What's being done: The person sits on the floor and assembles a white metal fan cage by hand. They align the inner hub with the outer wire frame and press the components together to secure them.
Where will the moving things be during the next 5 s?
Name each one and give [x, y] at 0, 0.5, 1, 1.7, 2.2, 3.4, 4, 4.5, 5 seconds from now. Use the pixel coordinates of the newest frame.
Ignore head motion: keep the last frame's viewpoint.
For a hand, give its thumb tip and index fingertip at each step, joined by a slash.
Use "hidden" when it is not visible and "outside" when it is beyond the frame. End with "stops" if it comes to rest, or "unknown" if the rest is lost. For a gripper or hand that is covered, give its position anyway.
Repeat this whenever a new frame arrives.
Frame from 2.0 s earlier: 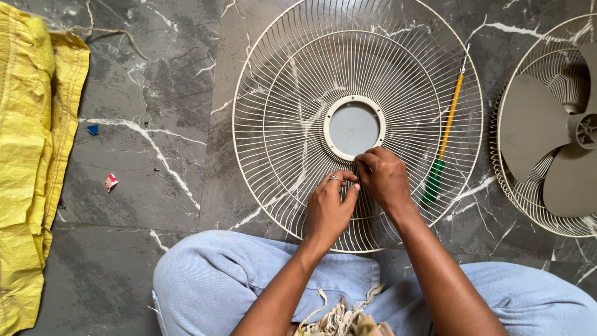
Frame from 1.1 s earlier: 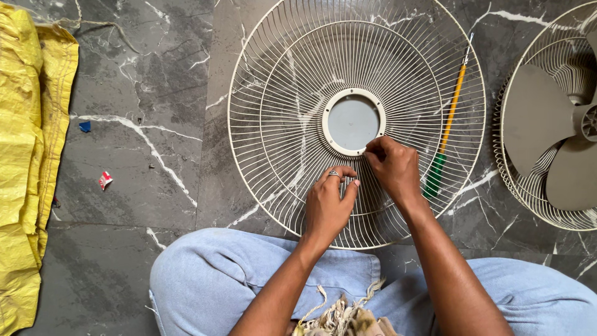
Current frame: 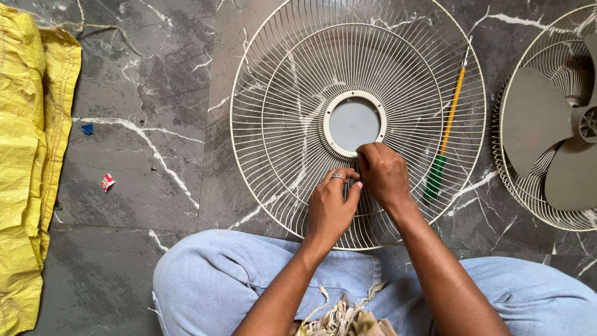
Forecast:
left hand: [358, 183]/[354, 177] [359, 183]/[355, 178] [357, 184]/[354, 178] [357, 184]/[353, 178] [355, 185]/[351, 180] [264, 155]/[225, 137] [244, 160]/[223, 140] [240, 163]/[230, 147] [239, 168]/[227, 148]
right hand: [361, 154]/[362, 151] [362, 153]/[362, 150] [359, 158]/[358, 156] [362, 155]/[362, 152] [362, 157]/[363, 154] [362, 156]/[358, 156] [371, 146]/[371, 145] [377, 143]/[375, 144] [377, 144]/[376, 144]

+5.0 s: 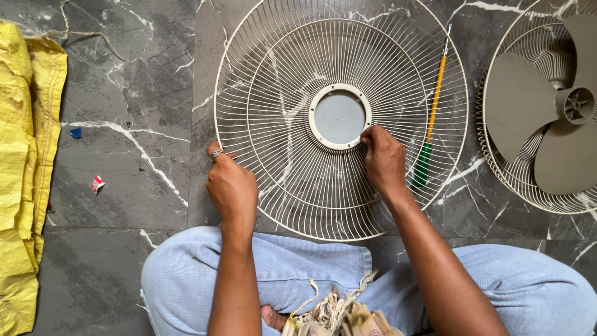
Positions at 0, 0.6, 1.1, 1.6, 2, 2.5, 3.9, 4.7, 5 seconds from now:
left hand: [230, 166]/[217, 147] [230, 160]/[215, 138] [333, 147]/[332, 133] [342, 151]/[341, 142] [347, 154]/[343, 139] [348, 149]/[345, 141] [347, 150]/[343, 142] stops
right hand: [368, 137]/[367, 137] [364, 137]/[364, 139] [359, 138]/[358, 138] [364, 139]/[361, 137] [367, 139]/[362, 135] [370, 132]/[368, 133] [359, 143]/[356, 138] [353, 145]/[355, 139] [353, 145]/[358, 145]

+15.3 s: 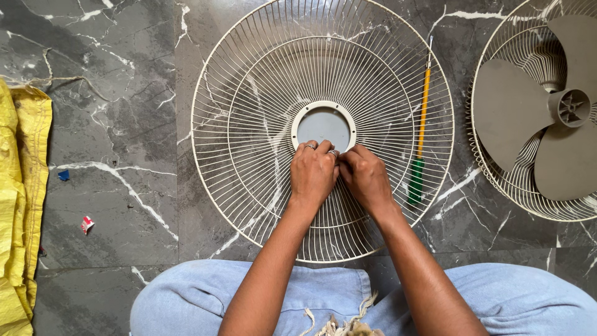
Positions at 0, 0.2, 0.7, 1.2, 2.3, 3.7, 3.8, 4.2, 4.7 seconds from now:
left hand: [336, 166]/[332, 157] [335, 167]/[331, 160] [334, 164]/[331, 160] [337, 167]/[332, 159] [335, 167]/[331, 157] [205, 129]/[187, 122] [211, 128]/[204, 125] [198, 122]/[203, 120] [200, 122]/[204, 115]
right hand: [343, 162]/[342, 156] [341, 160]/[346, 157] [343, 160]/[346, 157] [349, 157]/[350, 151] [341, 164]/[337, 154] [320, 177]/[325, 166] [319, 176]/[323, 167] [325, 180]/[327, 172] [324, 180]/[328, 174]

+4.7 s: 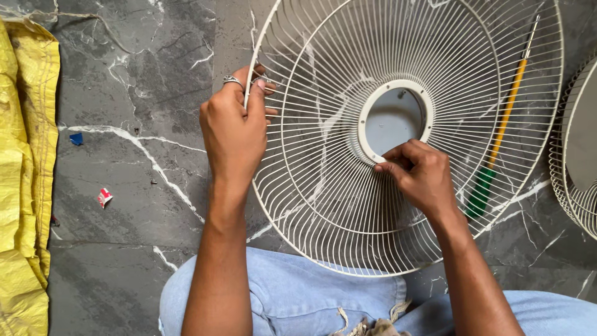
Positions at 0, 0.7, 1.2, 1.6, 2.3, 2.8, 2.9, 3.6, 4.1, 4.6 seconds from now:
left hand: [259, 81]/[262, 70] [253, 97]/[259, 92] [250, 97]/[259, 90] [249, 95]/[259, 88] [250, 93]/[260, 88] stops

